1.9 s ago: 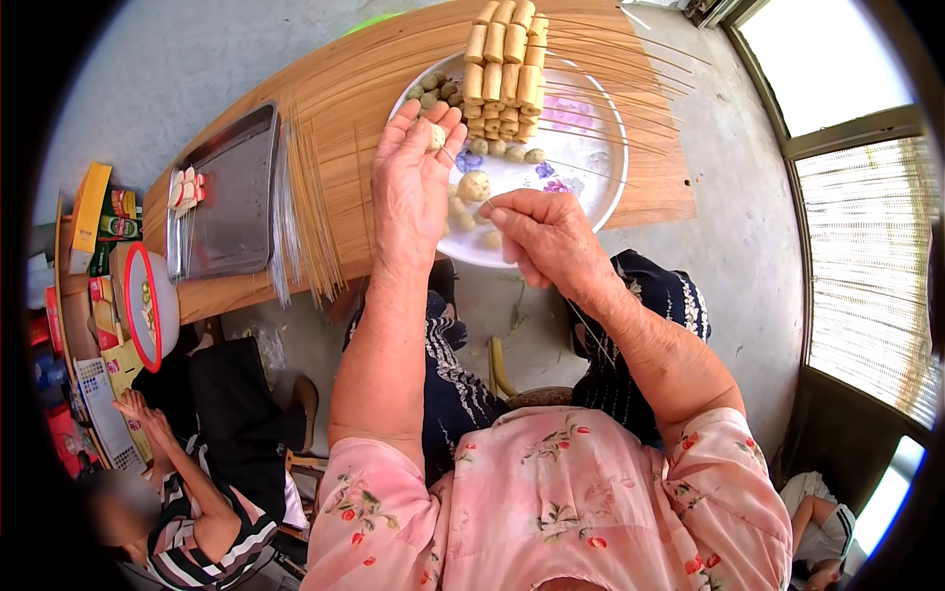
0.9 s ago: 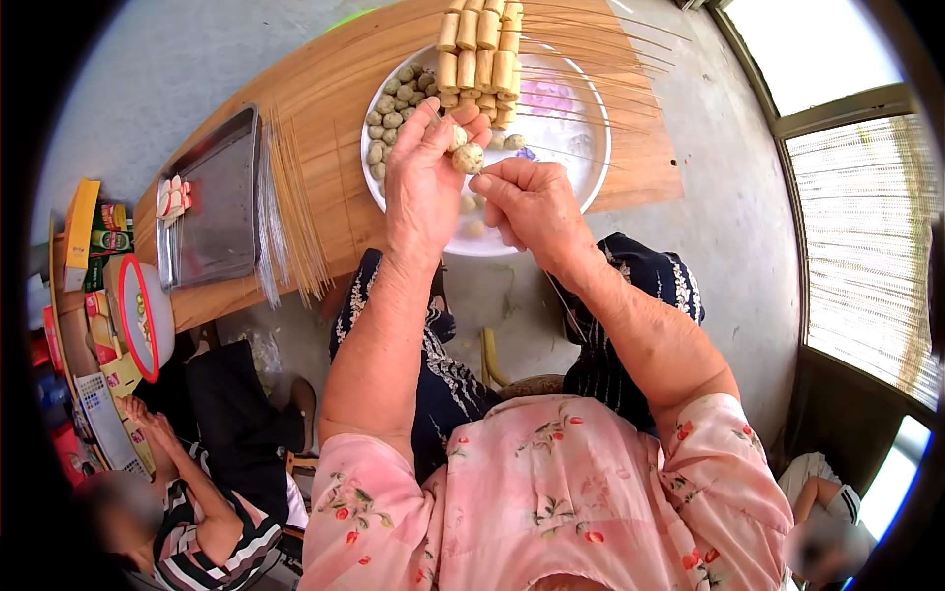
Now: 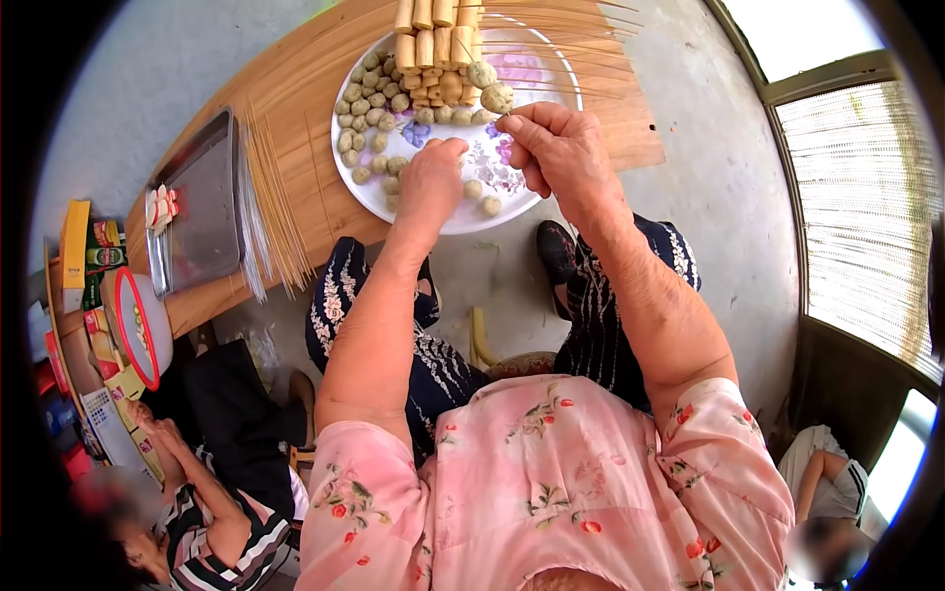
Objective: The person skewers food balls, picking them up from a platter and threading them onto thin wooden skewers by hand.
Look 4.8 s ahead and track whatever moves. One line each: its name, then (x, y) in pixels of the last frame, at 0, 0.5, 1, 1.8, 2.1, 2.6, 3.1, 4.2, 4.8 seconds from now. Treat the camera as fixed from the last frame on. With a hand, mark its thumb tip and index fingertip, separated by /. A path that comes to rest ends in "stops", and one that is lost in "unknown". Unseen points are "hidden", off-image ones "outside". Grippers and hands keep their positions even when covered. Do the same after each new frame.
thin wooden skewer: (542, 163) (496, 184) (490, 193) (498, 209) (492, 203) (494, 204) (520, 170) (509, 188) (504, 189)
pale speckled food ball: (498, 98) (450, 146) (443, 154) (441, 153) (441, 140) (443, 141) (478, 117) (459, 155) (456, 157)
pale speckled food ball: (481, 74) (429, 127) (422, 139) (422, 136) (424, 120) (425, 123) (464, 97) (434, 140) (431, 141)
pale speckled food ball: (422, 142) (386, 105) (383, 105) (394, 105) (412, 104) (412, 104) (450, 80) (410, 124) (409, 125)
left hand: (453, 167)/(461, 149) (371, 102)/(383, 96) (370, 101)/(379, 97) (383, 105)/(384, 96) (404, 105)/(405, 94) (403, 103)/(405, 95) (464, 152)/(461, 140) (357, 99)/(372, 93) (368, 98)/(381, 91)
right hand: (509, 122)/(504, 136) (469, 166)/(467, 182) (461, 174)/(462, 189) (461, 173)/(459, 193) (458, 161)/(452, 175) (463, 164)/(457, 178) (493, 140)/(487, 153) (481, 174)/(482, 186) (476, 177)/(476, 191)

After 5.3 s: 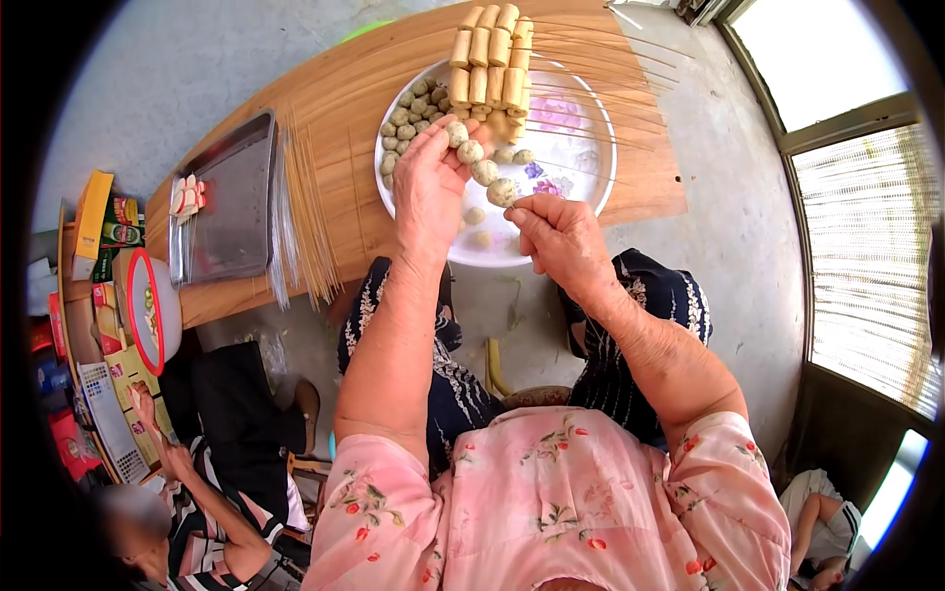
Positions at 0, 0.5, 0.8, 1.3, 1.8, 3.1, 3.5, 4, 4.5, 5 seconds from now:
thin wooden skewer: (542, 239) (533, 228) (533, 222) (552, 187) (551, 179) (540, 172) (541, 175) (541, 178) (535, 171) (532, 176)
pale speckled food ball: (502, 192) (497, 188) (495, 183) (517, 178) (520, 173) (511, 170) (512, 172) (510, 173) (505, 168) (502, 171)
pale speckled food ball: (470, 152) (461, 149) (459, 146) (478, 167) (485, 166) (476, 170) (474, 170) (474, 167) stops
pale speckled food ball: (456, 134) (446, 131) (442, 131) (460, 161) (468, 165) (458, 170) (457, 170) (457, 164) (451, 164) (449, 164)
left hand: (442, 130)/(453, 119) (430, 128)/(442, 117) (425, 128)/(439, 116) (384, 130)/(396, 127) (392, 132)/(403, 128) (367, 136)/(379, 131) (359, 132)/(371, 126) (367, 123)/(378, 118) (370, 121)/(383, 118) (352, 130)/(363, 126)
right hand: (517, 215)/(511, 226) (519, 215)/(511, 222) (517, 206)/(510, 209) (547, 192)/(539, 193) (547, 185)/(543, 182) (537, 176)/(537, 167) (533, 178)/(536, 171) (536, 183)/(535, 179) (529, 174)/(526, 170) (539, 185)/(537, 173)

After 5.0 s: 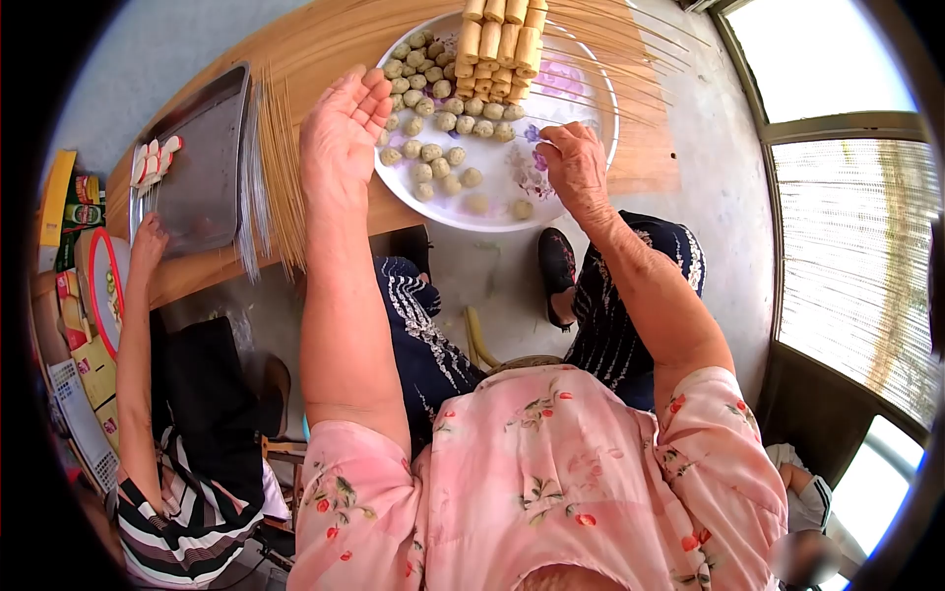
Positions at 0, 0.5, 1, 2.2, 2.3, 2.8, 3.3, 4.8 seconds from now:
thin wooden skewer: hidden hidden hidden (287, 195) (286, 194) (296, 157) (530, 112) (549, 181)
left hand: (351, 75)/(361, 72) (324, 131)/(334, 123) (311, 268)/(314, 260) (312, 273)/(318, 274) (311, 284)/(316, 284) (310, 300)/(317, 299) (383, 227)/(390, 226) (436, 74)/(445, 67)
right hand: (543, 148)/(542, 136) (551, 176)/(550, 173) (545, 168)/(542, 159) (549, 198)/(545, 189) (546, 201)/(542, 192) (472, 183)/(464, 176) (628, 53)/(596, 56) (535, 157)/(513, 145)

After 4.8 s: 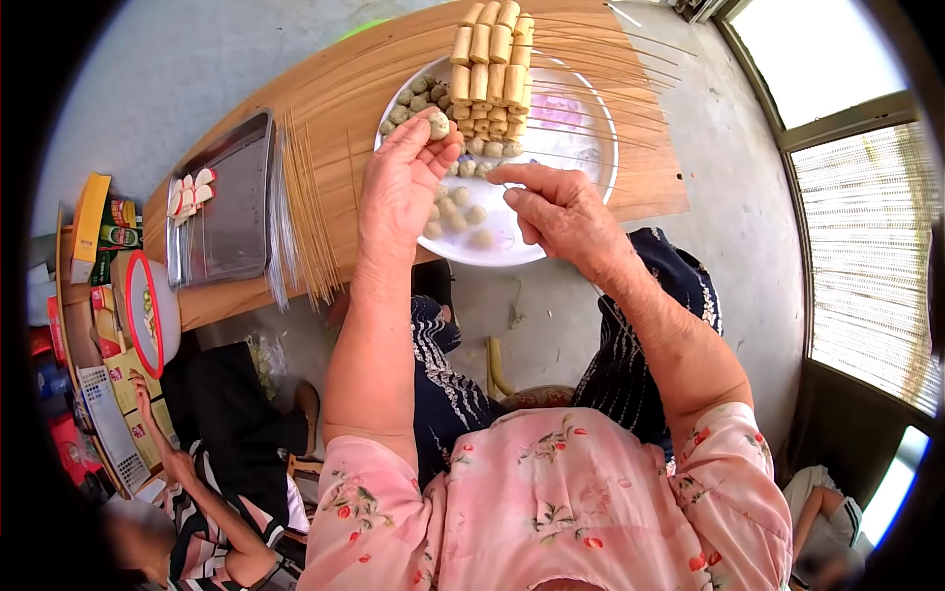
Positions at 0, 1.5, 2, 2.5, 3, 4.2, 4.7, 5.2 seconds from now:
thin wooden skewer: (529, 217) (537, 211) (548, 195) (541, 210) (520, 228) (538, 209) (547, 202) (553, 215)
pale speckled food ball: (437, 126) (486, 123) (496, 115) (484, 127) (454, 154) (497, 140) (507, 134) (502, 157)
pale speckled food ball: hidden hidden hidden (442, 140) (426, 127) (485, 123) (494, 117) (484, 141)
left hand: (422, 124)/(433, 115) (458, 135)/(459, 132) (470, 196)/(464, 188) (432, 136)/(439, 125) (413, 122)/(417, 114) (474, 209)/(471, 195) (496, 202)/(493, 195) (434, 121)/(442, 126)
right hand: (511, 196)/(494, 185) (522, 176)/(514, 185) (533, 168)/(525, 176) (523, 180)/(513, 191) (497, 200)/(489, 212) (519, 174)/(509, 182) (531, 172)/(520, 180) (533, 190)/(525, 202)

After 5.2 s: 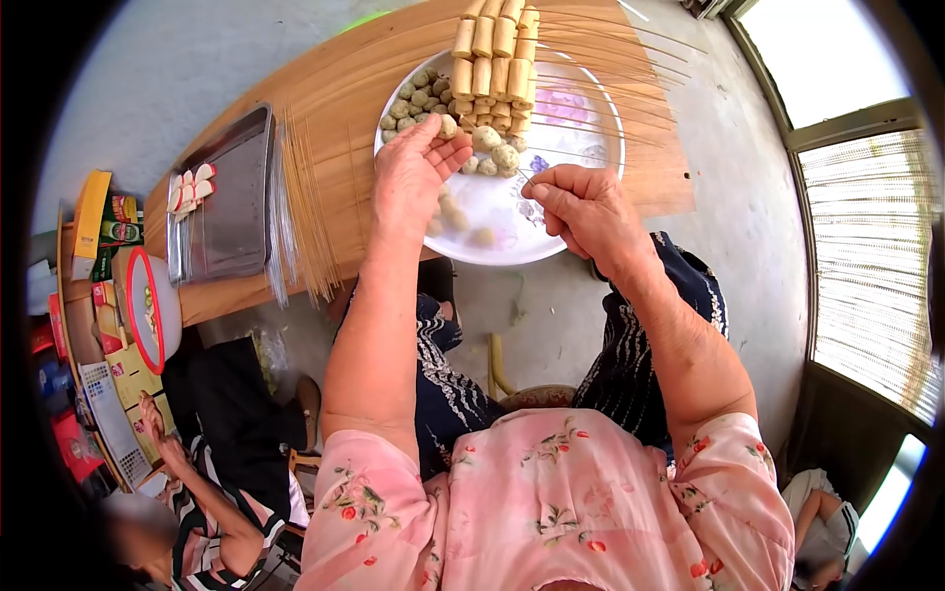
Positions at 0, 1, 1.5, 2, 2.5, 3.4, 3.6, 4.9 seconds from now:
thin wooden skewer: (557, 217) (541, 225) (547, 225) (562, 203) (561, 205) (533, 223) (531, 224) (546, 160)
pale speckled food ball: (505, 157) (489, 163) (501, 170) (527, 151) (524, 154) (492, 182) (490, 183) (505, 135)
pale speckled food ball: (486, 139) (473, 145) (485, 152) (513, 132) (508, 135) (474, 163) (472, 164) (484, 119)
pale speckled food ball: (446, 127) (459, 129) (470, 131) (497, 110) (487, 114) (452, 146) (452, 147) (456, 107)
pale speckled food ball: (484, 236) (484, 236) (484, 236) (472, 192) (458, 140) (420, 119) (421, 119) (430, 94)
left hand: (434, 118)/(443, 122) (447, 120)/(453, 122) (457, 121)/(468, 124) (490, 233)/(488, 230) (456, 134)/(459, 128) (409, 116)/(417, 107) (406, 114)/(417, 107) (393, 99)/(407, 96)
right hand: (537, 191)/(528, 203) (514, 193)/(507, 206) (513, 189)/(505, 197) (542, 177)/(532, 183) (541, 177)/(530, 188) (510, 205)/(505, 216) (506, 202)/(499, 213) (525, 154)/(519, 150)

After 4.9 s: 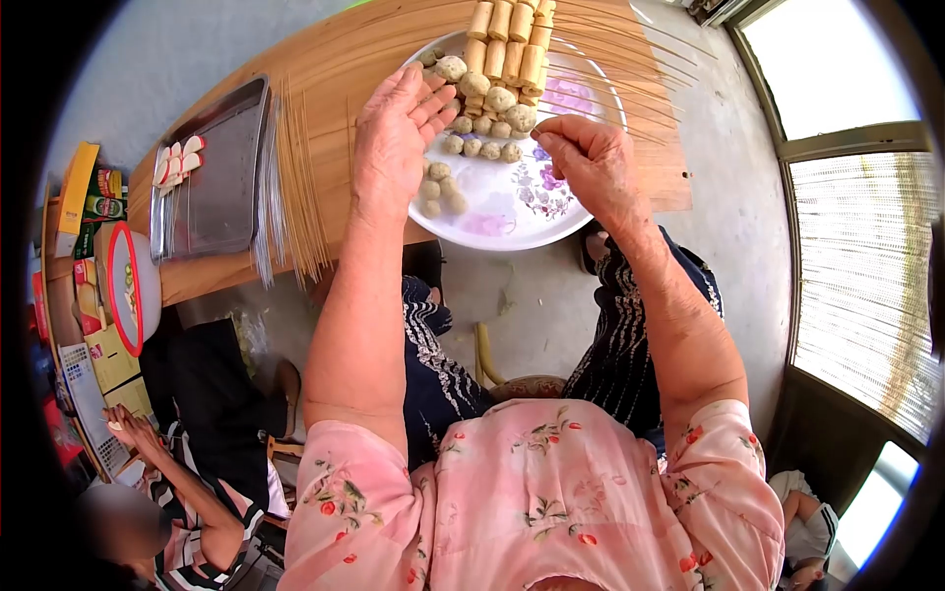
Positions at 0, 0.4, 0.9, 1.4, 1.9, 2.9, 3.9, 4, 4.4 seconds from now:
thin wooden skewer: (561, 145) (558, 128) (552, 120) (547, 123) hidden hidden hidden hidden hidden
pale speckled food ball: (501, 99) (507, 117) (506, 115) (505, 115) (505, 115) hidden hidden hidden hidden
pale speckled food ball: (474, 84) (485, 115) (486, 113) (485, 113) (485, 113) hidden hidden hidden hidden
pale speckled food ball: (450, 68) (462, 112) (465, 111) (462, 112) hidden hidden hidden hidden hidden
left hand: (411, 70)/(421, 70) (384, 76)/(399, 77) (389, 80)/(404, 81) (325, 102)/(338, 100) (395, 102)/(406, 102) (382, 138)/(400, 137) (360, 138)/(376, 141) (358, 139)/(376, 140) (343, 141)/(363, 140)
right hand: (541, 137)/(534, 133) (551, 128)/(548, 127) (552, 125)/(547, 118) (541, 118)/(540, 109) (387, 254)/(385, 241) (338, 251)/(329, 252) (326, 259)/(312, 250) (329, 259)/(312, 251) (325, 275)/(309, 268)

